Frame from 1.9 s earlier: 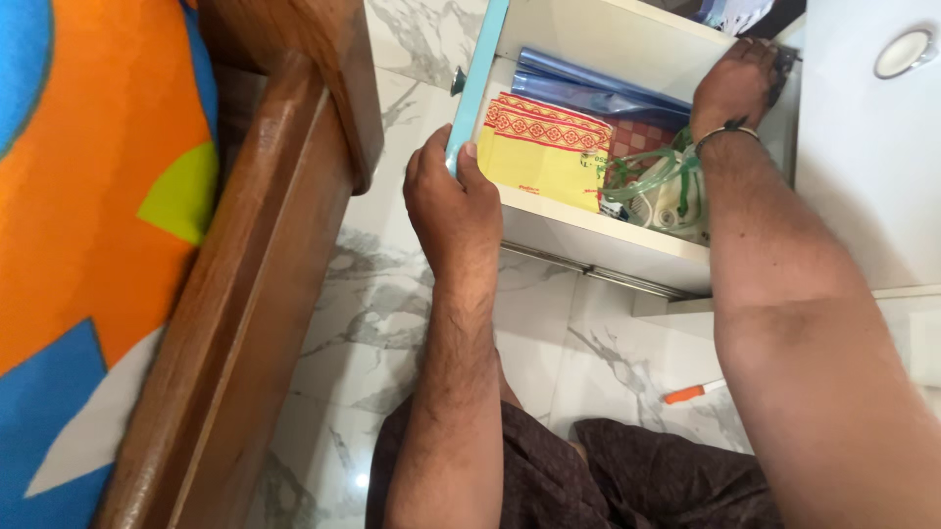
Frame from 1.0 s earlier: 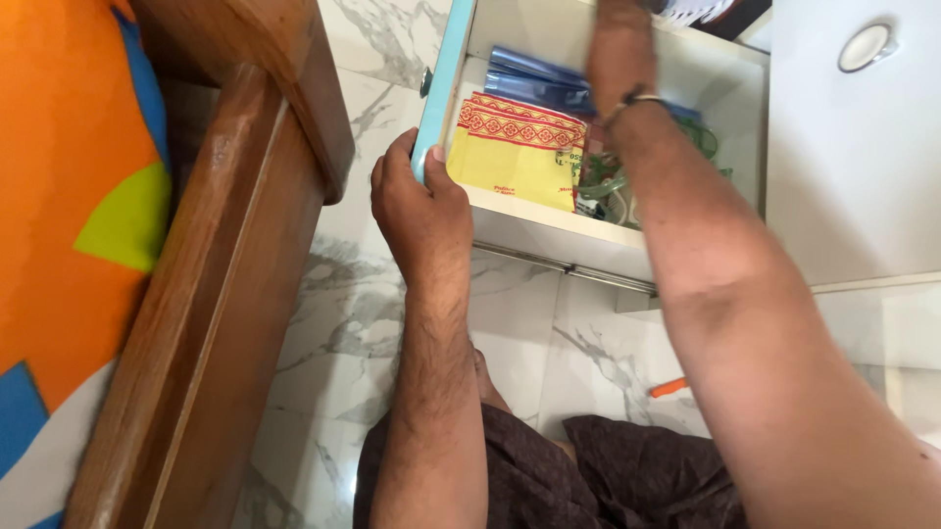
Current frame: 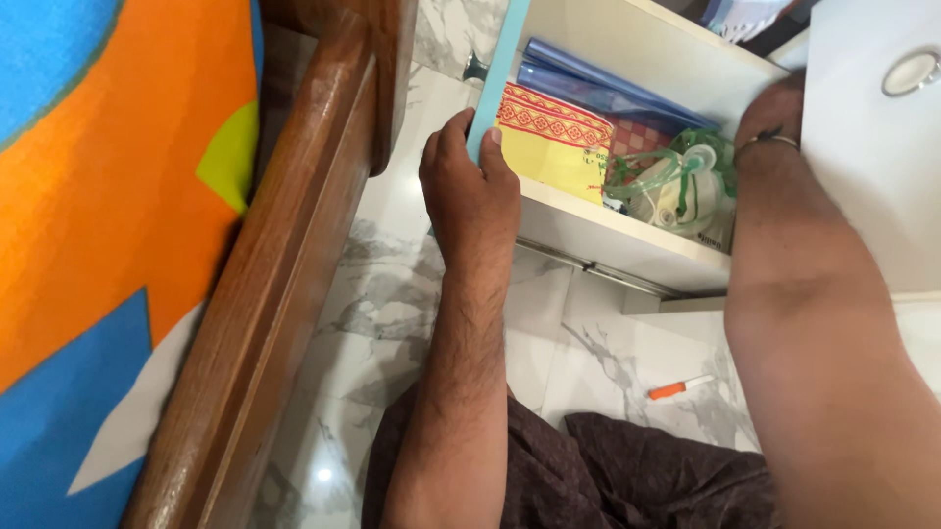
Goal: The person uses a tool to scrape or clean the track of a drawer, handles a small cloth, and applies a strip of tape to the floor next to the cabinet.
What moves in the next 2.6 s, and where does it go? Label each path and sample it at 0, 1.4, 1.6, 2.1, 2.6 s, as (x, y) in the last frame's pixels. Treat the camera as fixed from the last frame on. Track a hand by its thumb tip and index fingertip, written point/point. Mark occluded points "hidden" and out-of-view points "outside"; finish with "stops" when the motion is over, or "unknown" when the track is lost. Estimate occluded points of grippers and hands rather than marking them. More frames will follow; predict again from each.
left hand: (492, 135)/(476, 116) (492, 131)/(474, 112) (492, 130)/(474, 111) (482, 140)/(461, 117) (476, 145)/(455, 123)
right hand: (775, 82)/(785, 74) (759, 126)/(771, 127) (752, 154)/(766, 156) (729, 212)/(740, 214) (729, 230)/(738, 230)

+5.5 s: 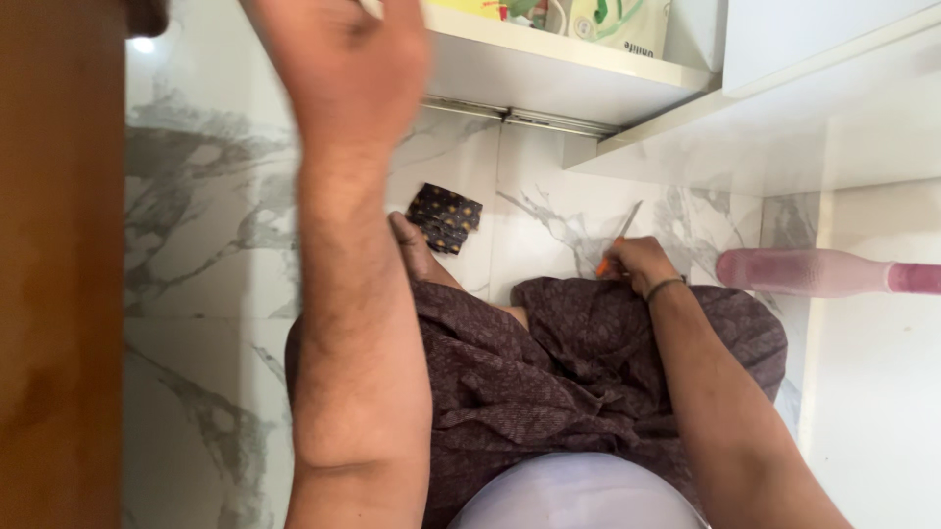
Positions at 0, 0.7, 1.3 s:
small knife with orange handle: (616, 245) (584, 217) (618, 188)
left hand: outside (621, 150)/(602, 144) (602, 78)/(609, 83)
right hand: (610, 249)/(612, 254) (577, 260)/(570, 234) (614, 223)/(591, 208)

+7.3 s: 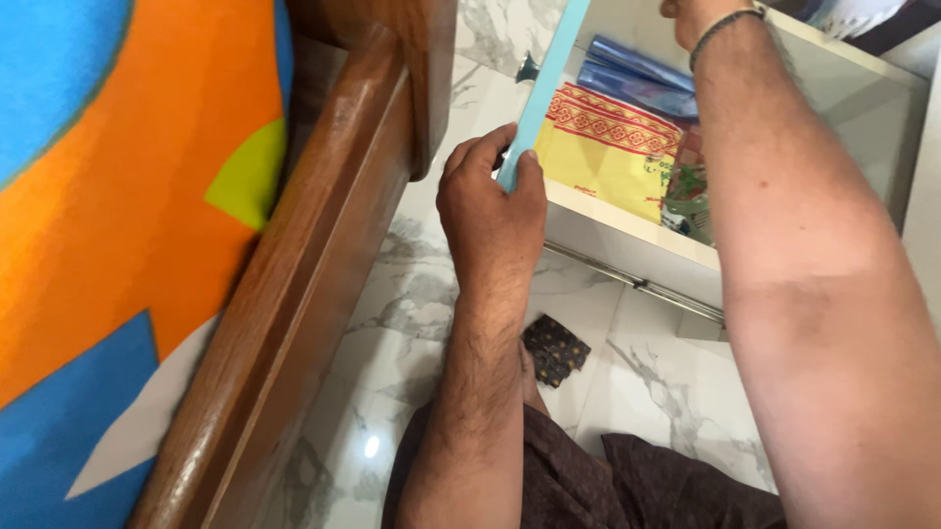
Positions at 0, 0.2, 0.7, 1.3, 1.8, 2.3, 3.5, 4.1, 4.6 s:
small knife with orange handle: hidden hidden (755, 359) (707, 423) (648, 401) (634, 406) (622, 407) stops
left hand: (523, 152)/(511, 127) (530, 136)/(520, 114) (783, 332)/(761, 336) (717, 373)/(687, 378) (678, 372)/(667, 360) (663, 371)/(654, 361) (583, 338)/(561, 254) (590, 334)/(579, 259) (596, 331)/(599, 264)
right hand: (675, 7)/outside (690, 9)/outside (740, 371)/(749, 342) (707, 441)/(719, 417) (639, 408)/(640, 390) (632, 413)/(634, 398) (622, 411)/(622, 396) stops

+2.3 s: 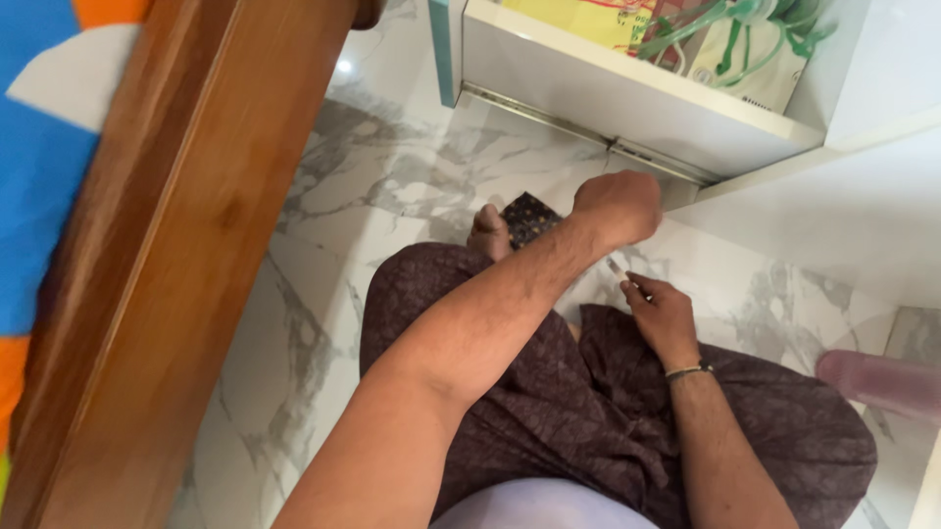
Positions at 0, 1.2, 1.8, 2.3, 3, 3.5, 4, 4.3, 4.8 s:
small knife with orange handle: (628, 281) (616, 283) (611, 281) (612, 279) (636, 135) (614, 122) (600, 119) (588, 112) (558, 107)
left hand: (644, 222)/(637, 217) (562, 197)/(538, 111) (574, 198)/(561, 123) (577, 190)/(581, 126) (480, 70)/(447, 77) (481, 59)/(448, 63) (477, 61)/(446, 64) (469, 59)/(447, 69) (446, 69)/(442, 56)
right hand: (624, 286)/(629, 275) (615, 285)/(617, 274) (611, 286)/(612, 273) (610, 285)/(613, 273) (627, 130)/(624, 133) (610, 127)/(596, 116) (602, 120)/(592, 119) (590, 115)/(580, 112) (558, 109)/(548, 102)

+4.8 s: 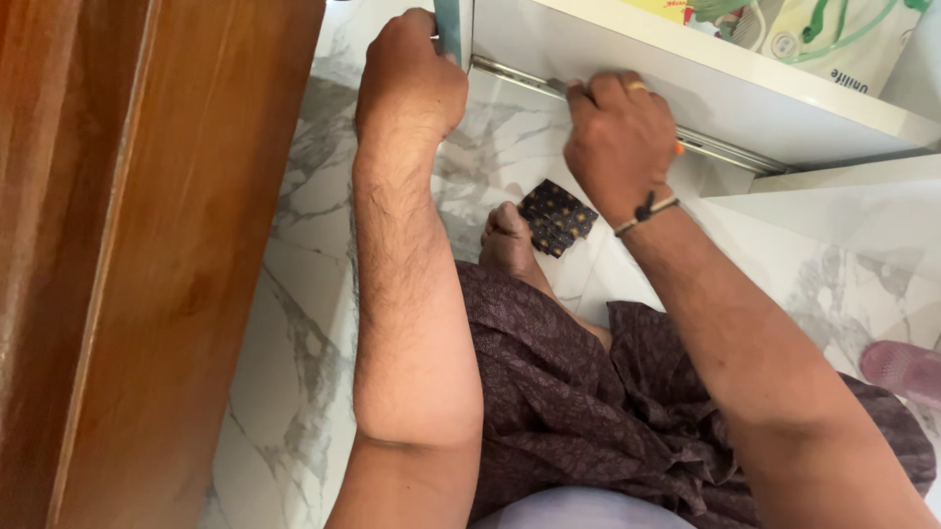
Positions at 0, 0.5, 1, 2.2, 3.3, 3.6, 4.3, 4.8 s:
small knife with orange handle: (588, 100) (554, 93) (523, 96) (689, 140) (663, 123) (671, 129) (574, 111) (591, 146)
left hand: (443, 54)/(437, 34) (432, 68)/(433, 49) (432, 98)/(429, 84) (506, 125)/(501, 135) (493, 55)/(452, 79) (473, 47)/(449, 75) (460, 88)/(452, 85) (553, 112)/(542, 117)
right hand: (588, 103)/(575, 94) (553, 94)/(546, 88) (518, 95)/(516, 85) (682, 152)/(684, 146) (665, 133)/(650, 119) (673, 133)/(657, 126) (573, 119)/(573, 102) (582, 154)/(591, 128)

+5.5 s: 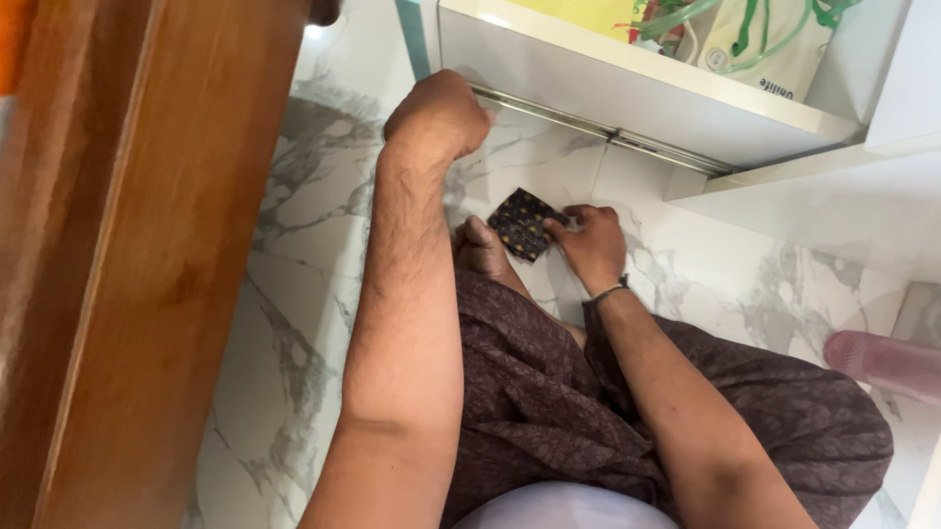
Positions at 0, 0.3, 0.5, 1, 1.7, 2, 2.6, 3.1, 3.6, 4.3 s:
small knife with orange handle: (573, 222) (582, 216) (625, 233) (641, 249) (695, 237) (701, 227) (725, 233) (696, 219) (675, 208) (673, 215)
small dark cloth with yellow dots: (525, 223) (532, 216) (559, 217) (597, 208) (631, 201) (617, 211) (629, 202) (631, 213) (621, 225) (628, 224)
left hand: (488, 123)/(462, 119) (481, 141)/(483, 137) (505, 161)/(550, 137) (602, 194)/(606, 194) (622, 225)/(653, 165) (607, 231)/(648, 176) (653, 174)/(650, 169) (654, 176)/(643, 177) (653, 194)/(646, 194) (655, 180)/(649, 177)
right hand: (547, 225)/(567, 219) (555, 219)/(564, 217) (596, 221)/(603, 219) (642, 210)/(628, 203) (658, 220)/(682, 190) (664, 204)/(674, 205) (752, 210)/(712, 188) (682, 213)/(695, 185) (662, 204)/(663, 187) (669, 213)/(680, 187)

